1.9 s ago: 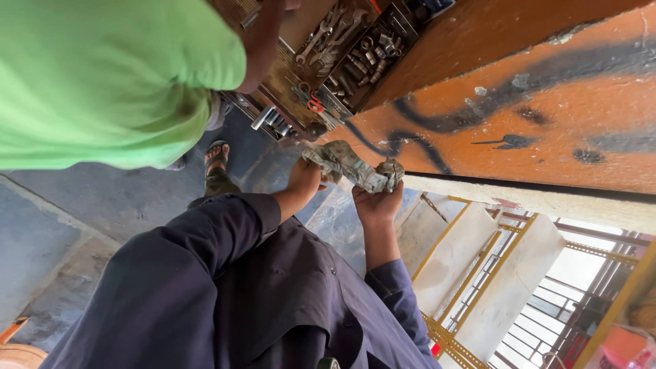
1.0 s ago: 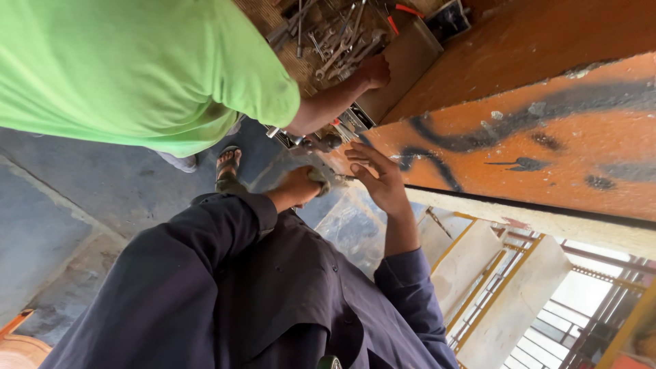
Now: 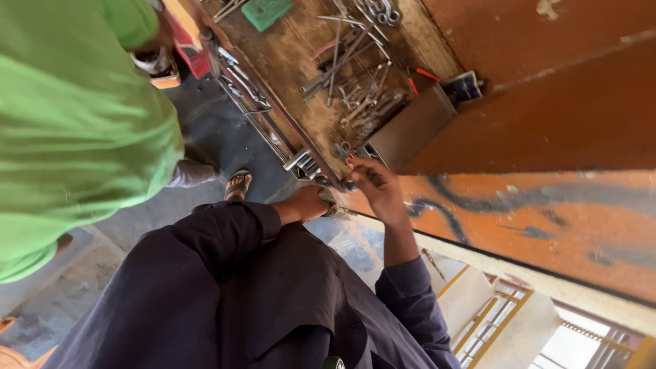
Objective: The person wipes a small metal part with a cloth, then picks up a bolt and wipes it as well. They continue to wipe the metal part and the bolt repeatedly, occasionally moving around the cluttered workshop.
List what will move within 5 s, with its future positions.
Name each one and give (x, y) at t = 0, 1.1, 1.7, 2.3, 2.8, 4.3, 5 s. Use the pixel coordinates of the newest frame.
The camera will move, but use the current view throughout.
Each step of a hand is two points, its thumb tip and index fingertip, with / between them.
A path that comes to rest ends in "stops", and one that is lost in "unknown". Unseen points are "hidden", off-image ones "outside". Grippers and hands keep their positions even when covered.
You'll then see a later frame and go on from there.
dirty grey cloth rag: (328, 200) (257, 143) (314, 193) (95, 253) outside hidden hidden
left hand: (329, 207)/(331, 202) (264, 147)/(253, 137) (341, 215)/(304, 177) (108, 249)/(80, 241) outside unknown
right hand: (353, 175)/(351, 161) (262, 126)/(259, 115) (310, 189)/(298, 161) (76, 236)/(73, 236) outside unknown

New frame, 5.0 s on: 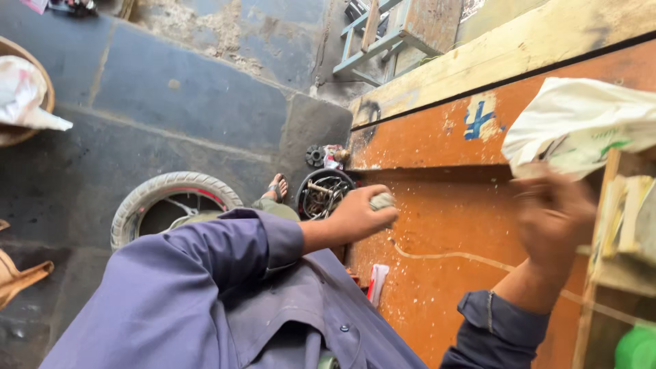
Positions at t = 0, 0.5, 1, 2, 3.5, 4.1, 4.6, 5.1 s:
dirty grey cloth rag: (382, 202) (478, 122) (499, 5) outside (487, 25) (523, 69) (501, 133) (504, 129)
left hand: (393, 211)/(386, 210) (491, 131)/(482, 128) (507, 12)/(501, 15) outside/(507, 4) (497, 17)/(495, 39) (541, 70)/(536, 67) (502, 125)/(504, 114) (497, 119)/(516, 105)
right hand: (519, 181)/(535, 168) (562, 109)/(574, 97) (566, 7)/outside outside (489, 32)/(499, 30) (516, 83)/(504, 71) (494, 134)/(485, 126) (490, 138)/(485, 133)

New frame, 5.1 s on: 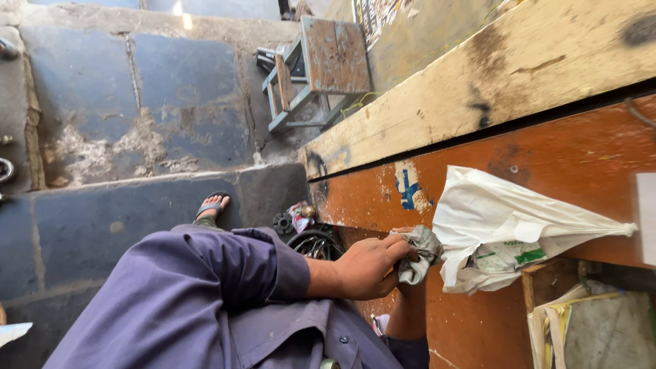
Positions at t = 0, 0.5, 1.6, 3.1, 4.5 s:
dirty grey cloth rag: (418, 253) (533, 185) (365, 189) (330, 193) (340, 198)
left hand: (401, 275)/(414, 255) (406, 279)/(425, 265) (362, 182)/(373, 175) (359, 185)/(367, 207) (347, 208)/(355, 191)
right hand: (414, 245)/(409, 235) (546, 183)/(541, 158) (356, 199)/(368, 184) (361, 163)/(368, 147) (433, 151)/(451, 141)

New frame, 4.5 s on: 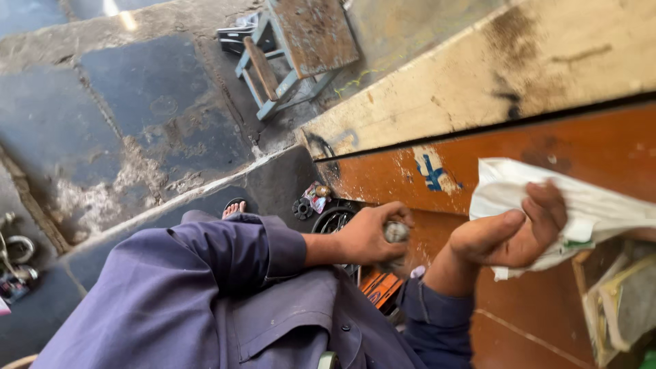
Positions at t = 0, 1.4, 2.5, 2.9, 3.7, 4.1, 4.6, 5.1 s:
dirty grey cloth rag: (396, 235) (405, 329) (448, 284) (468, 264) (561, 346) (578, 344) outside outside
thin cream charging cable: (528, 336) (556, 331) (593, 359) outside outside outside outside outside
left hand: (407, 247)/(408, 224) (411, 323)/(410, 319) (465, 263)/(468, 252) (469, 271)/(466, 258) (573, 348)/(620, 324) (612, 337)/(602, 330) outside outside
right hand: (510, 219)/(525, 203) (440, 310)/(439, 300) (473, 279)/(473, 272) (501, 284)/(494, 273) (565, 314)/(561, 295) outside outside outside

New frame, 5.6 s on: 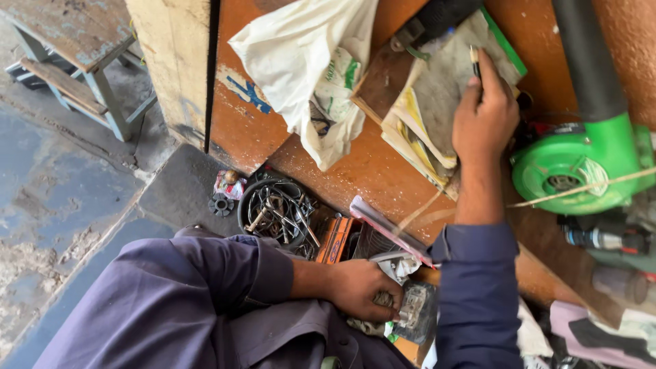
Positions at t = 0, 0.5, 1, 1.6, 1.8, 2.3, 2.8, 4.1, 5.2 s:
dirty grey cloth rag: (377, 310) (373, 307) (365, 305) (361, 313) (361, 313) (359, 308) (358, 304) (366, 267) (344, 288)
thin cream charging cable: (533, 202) (523, 209) (519, 207) (532, 206) (530, 210) (454, 213) (450, 214) (485, 220) (472, 221)
worn grey notebook with green spine: (449, 87) (449, 87) (449, 87) (449, 87) (444, 99) (462, 112) (461, 112) (465, 137) (465, 137)
left hand: (391, 321)/(389, 313) (388, 315)/(387, 306) (381, 314)/(381, 304) (375, 323)/(375, 315) (374, 322)/(375, 316) (374, 317)/(372, 310) (373, 312)/(372, 305) (371, 241)/(368, 245) (372, 303)/(371, 293)
right hand: (474, 80)/(482, 48) (472, 82)/(478, 62) (469, 84)/(475, 58) (488, 54)/(480, 40) (448, 50)/(496, 42) (459, 63)/(483, 38) (458, 79)/(476, 43) (380, 256)/(376, 239) outside

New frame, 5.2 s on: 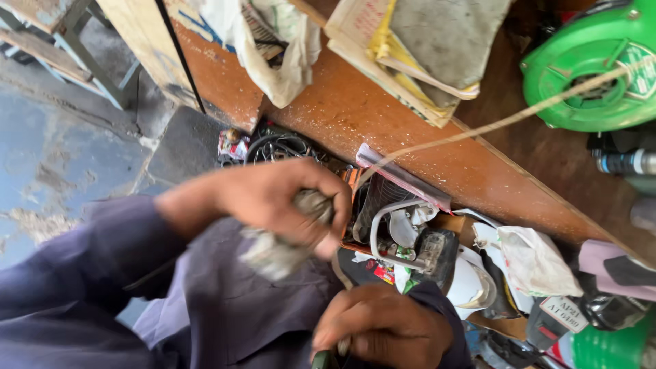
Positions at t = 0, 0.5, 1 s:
dirty grey cloth rag: (290, 234) (289, 345) hidden
thin cream charging cable: (451, 137) (423, 151) (376, 136)
left hand: (323, 249)/(328, 239) outside/(316, 362) unknown
right hand: (360, 346)/(328, 337) outside (357, 366)/(345, 365)

